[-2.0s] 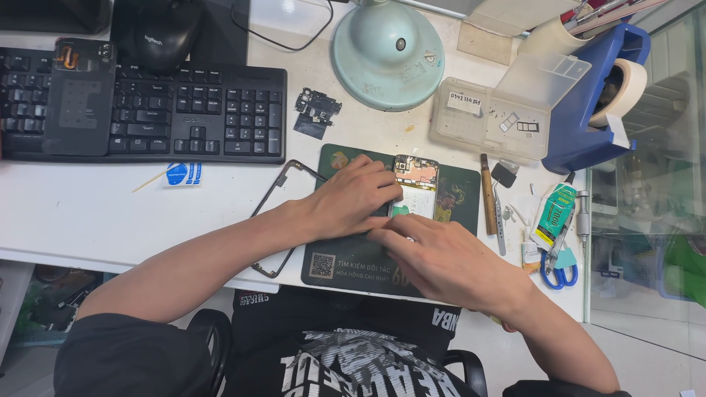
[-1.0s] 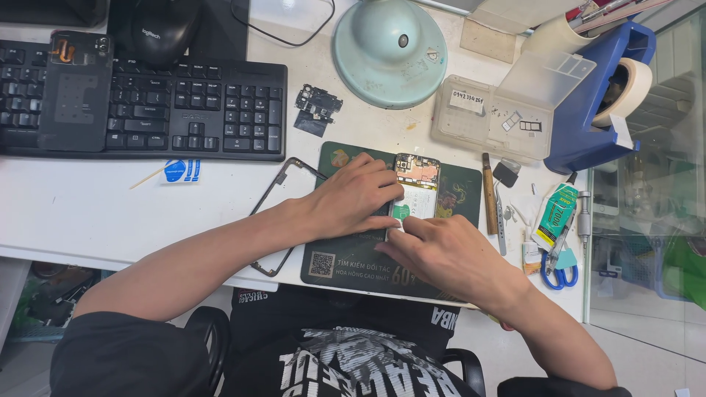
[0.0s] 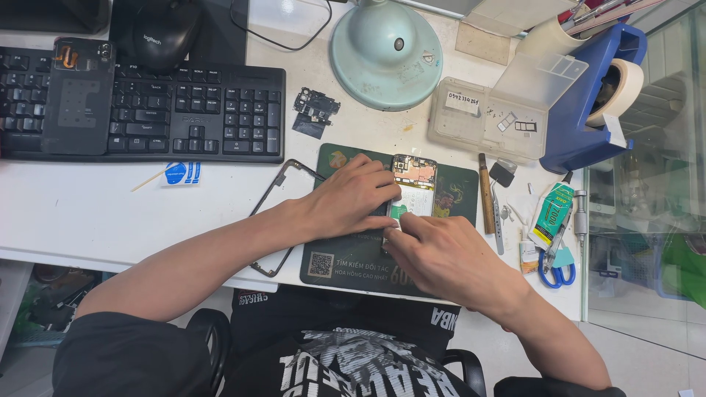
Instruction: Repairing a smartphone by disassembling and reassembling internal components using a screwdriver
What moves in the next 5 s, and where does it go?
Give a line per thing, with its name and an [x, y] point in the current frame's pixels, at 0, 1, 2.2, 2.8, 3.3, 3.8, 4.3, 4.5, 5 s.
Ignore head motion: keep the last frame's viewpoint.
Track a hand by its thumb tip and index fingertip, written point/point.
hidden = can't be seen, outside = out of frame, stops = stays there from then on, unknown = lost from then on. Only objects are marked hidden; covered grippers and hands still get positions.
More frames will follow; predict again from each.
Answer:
silver precision screwdriver: hidden hidden [414, 166] [447, 162] [442, 165] [443, 165] [436, 170] [437, 170] [432, 252]
left hand: [394, 223]/[389, 199] [389, 222]/[387, 198] [365, 149]/[368, 146] [394, 187]/[396, 179] [392, 187]/[394, 186] [391, 186]/[393, 185] [394, 186]/[398, 176] [395, 202]/[403, 173] [394, 225]/[397, 183]
right hand: [399, 241]/[394, 240] [395, 242]/[377, 217] [400, 176]/[410, 147] [437, 159]/[460, 132] [431, 161]/[454, 134] [429, 165]/[453, 137] [423, 172]/[447, 141] [426, 174]/[450, 143] [411, 248]/[426, 224]

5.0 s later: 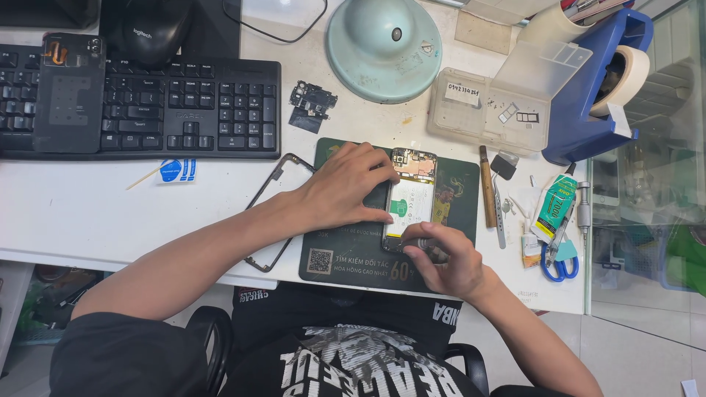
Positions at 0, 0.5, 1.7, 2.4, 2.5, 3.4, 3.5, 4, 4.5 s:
silver precision screwdriver: [430, 248] [425, 247] hidden hidden hidden hidden hidden hidden [477, 222]
left hand: [392, 221]/[394, 178] [392, 224]/[394, 179] [389, 224]/[392, 181] [389, 223]/[393, 180] [388, 224]/[391, 179] [388, 223]/[391, 179] [388, 223]/[391, 179] [389, 222]/[390, 181] [362, 182]/[367, 172]
right hand: [408, 245]/[424, 220] [404, 241]/[414, 220] [400, 257]/[380, 250] [401, 257]/[381, 250] [397, 250]/[395, 246] [395, 257]/[384, 256] [392, 250]/[388, 247] [395, 252]/[382, 234] [453, 235]/[489, 173]

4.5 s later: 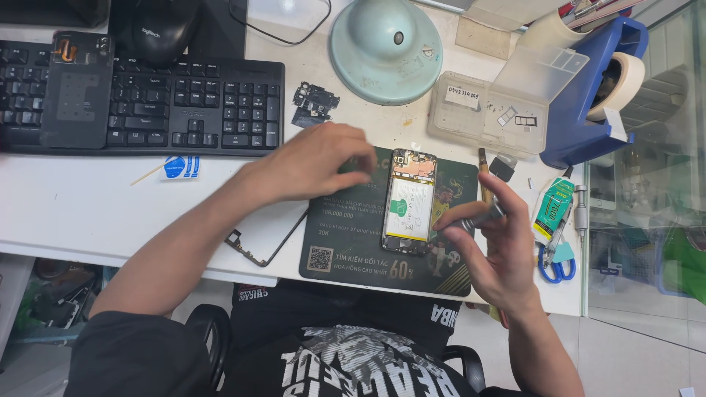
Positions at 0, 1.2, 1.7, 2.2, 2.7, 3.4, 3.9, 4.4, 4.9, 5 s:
opened smartphone with exposed battery: [409, 202] [409, 213] [402, 228] stops
silver precision screwdriver: [477, 219] [433, 224] [489, 237] [460, 247] [482, 212] [497, 163] [461, 180] [449, 182] [443, 187] [443, 187]
black motherboard cover plate: [314, 106] [314, 106] [320, 102] [320, 99] [394, 168] [440, 174] [417, 199] [407, 198] stops
left hand: [364, 180]/[369, 171] [370, 177]/[367, 162] [332, 113]/[304, 83] [335, 114]/[303, 74] [388, 156]/[385, 128] [392, 165]/[396, 155] [386, 191]/[390, 174] [377, 177]/[385, 171] [375, 191]/[374, 191] [377, 191]/[377, 188]
right hand: [453, 233]/[489, 172] [395, 246]/[447, 199] [470, 224]/[488, 205] [439, 233]/[449, 215] [455, 198]/[453, 182] [468, 160]/[461, 166] [437, 182]/[432, 184] [427, 185]/[425, 176] stops

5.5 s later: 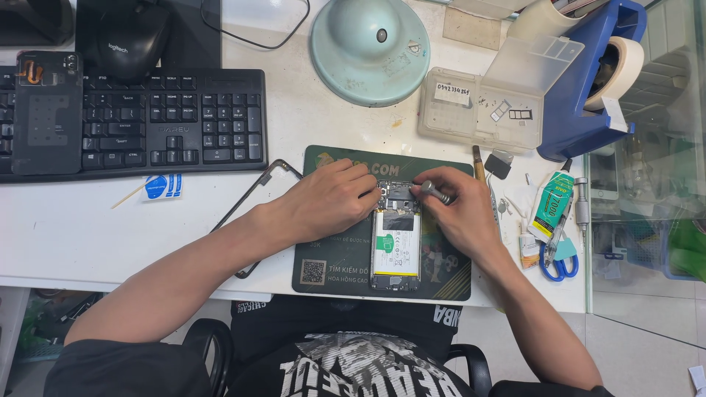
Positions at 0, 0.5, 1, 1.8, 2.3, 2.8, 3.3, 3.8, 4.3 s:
silver precision screwdriver: [436, 193] [440, 176] [438, 175] [422, 174] [420, 173] [437, 171] [510, 130] [420, 150] [381, 153]
left hand: [371, 197]/[370, 193] [376, 199]/[370, 194] [378, 210]/[364, 205] [370, 214]/[373, 205] [384, 214]/[388, 196] [389, 219]/[389, 201] [410, 260]/[400, 204] [422, 308]/[407, 216] [412, 301]/[408, 227]
right hand: [418, 191]/[415, 177] [417, 191]/[420, 180] [417, 192]/[423, 185] [396, 184]/[419, 182] [398, 182]/[414, 182] [416, 184]/[423, 182] [504, 108]/[479, 115] [394, 161]/[398, 147] [366, 167]/[382, 127]

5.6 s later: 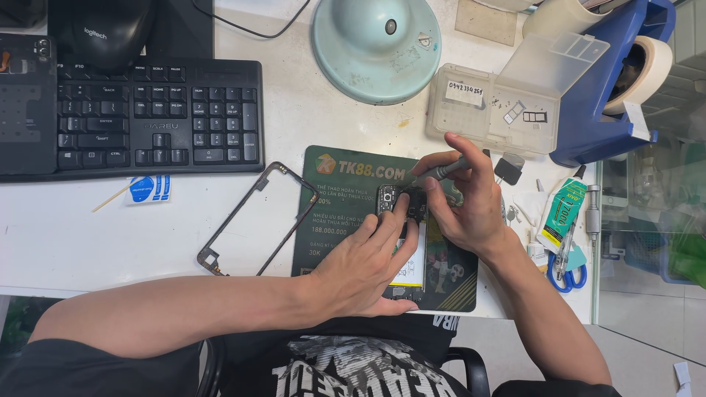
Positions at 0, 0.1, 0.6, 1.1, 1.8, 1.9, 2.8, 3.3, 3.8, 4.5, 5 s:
right hand: [435, 177]/[453, 135] [432, 177]/[450, 135] [433, 175]/[448, 132] [431, 180]/[443, 139] [428, 181]/[436, 140] [425, 183]/[428, 149] [403, 196]/[405, 174] [411, 194]/[401, 182] [410, 184]/[413, 182] [406, 194]/[403, 176] [408, 189]/[407, 172]

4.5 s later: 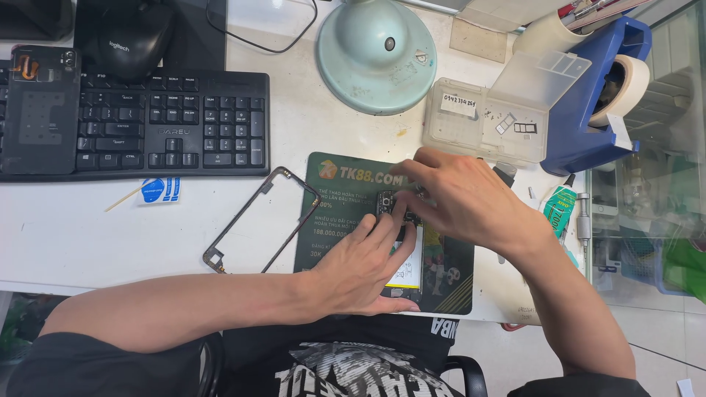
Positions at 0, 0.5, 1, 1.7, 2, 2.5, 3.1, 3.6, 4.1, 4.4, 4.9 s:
silver precision screwdriver: hidden hidden hidden [377, 178] [444, 151] [444, 178] [446, 177] [446, 180] [457, 186] [455, 183] [447, 196]
left hand: [418, 311]/[412, 231] [422, 298]/[408, 217] [422, 307]/[409, 220] [417, 307]/[409, 235] [414, 262]/[405, 217] [403, 212]/[396, 201] [399, 204]/[395, 206] [402, 208]/[400, 205] [397, 217]/[406, 202] stops
right hand: [405, 196]/[402, 180] [407, 193]/[406, 177] [417, 200]/[395, 145] [369, 189]/[368, 158] [440, 150]/[456, 111] [443, 170]/[456, 138] [445, 170]/[458, 139] [442, 175]/[460, 141] [442, 180]/[464, 145] [441, 179]/[454, 146] [429, 190]/[422, 182]

